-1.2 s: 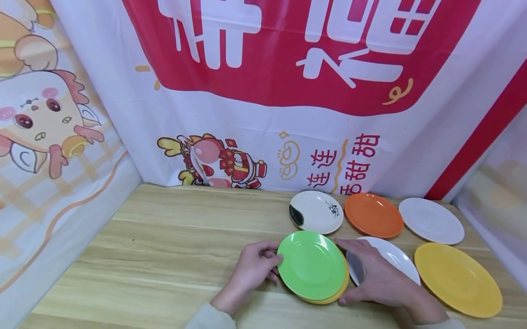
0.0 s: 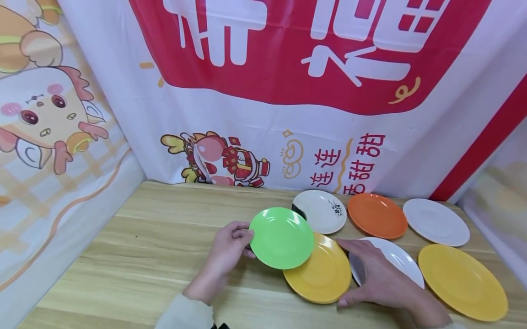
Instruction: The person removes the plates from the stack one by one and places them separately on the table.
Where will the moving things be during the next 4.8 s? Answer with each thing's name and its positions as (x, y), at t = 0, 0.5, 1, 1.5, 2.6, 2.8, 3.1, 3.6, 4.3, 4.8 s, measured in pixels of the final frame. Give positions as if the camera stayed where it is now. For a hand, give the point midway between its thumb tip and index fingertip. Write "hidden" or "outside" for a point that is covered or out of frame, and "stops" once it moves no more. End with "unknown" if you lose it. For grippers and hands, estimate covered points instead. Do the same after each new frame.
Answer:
green plate: (281, 238) (264, 217) (262, 209) (262, 209) (267, 209) stops
left hand: (250, 229) (236, 214) (234, 208) (236, 209) (241, 214) (241, 214) (240, 211) (248, 213) (281, 256) (282, 265)

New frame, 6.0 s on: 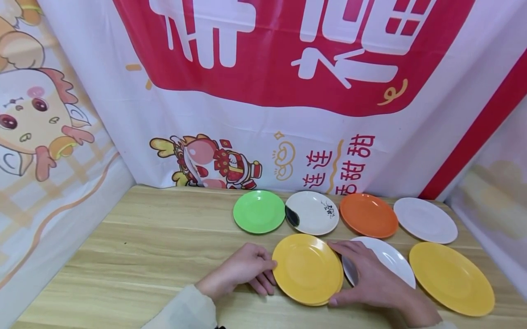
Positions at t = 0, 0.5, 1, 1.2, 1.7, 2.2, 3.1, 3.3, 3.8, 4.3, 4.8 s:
small yellow plate: (306, 269) (302, 266) (298, 265) (296, 264) (292, 263) (287, 264) (254, 263) (247, 266) (241, 265) stops
left hand: (274, 267) (270, 260) (266, 254) (265, 253) (262, 251) (257, 246) (224, 251) (218, 254) (211, 254) stops

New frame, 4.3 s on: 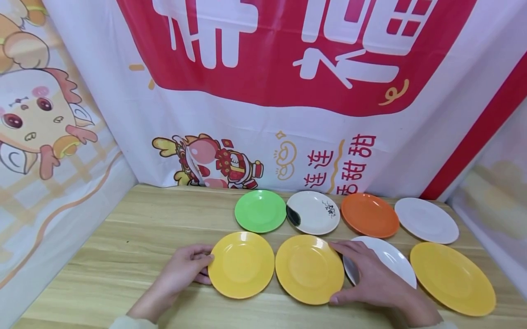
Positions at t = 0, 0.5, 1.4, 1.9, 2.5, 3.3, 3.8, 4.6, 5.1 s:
left hand: (212, 253) (213, 255) (211, 251) (218, 243) (256, 253) (274, 256) stops

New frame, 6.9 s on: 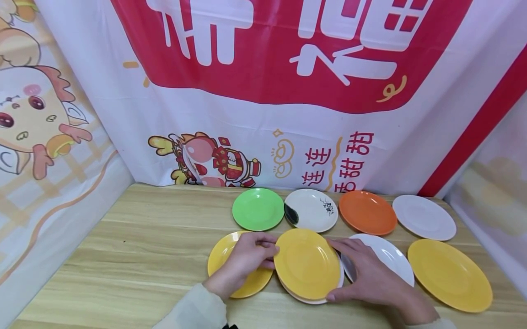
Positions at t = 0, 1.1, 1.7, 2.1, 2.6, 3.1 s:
small yellow plate: (307, 264) (274, 240) (226, 231) (204, 228) (199, 227) (199, 226)
left hand: (276, 244) (241, 228) (195, 227) (175, 228) (169, 228) (170, 227)

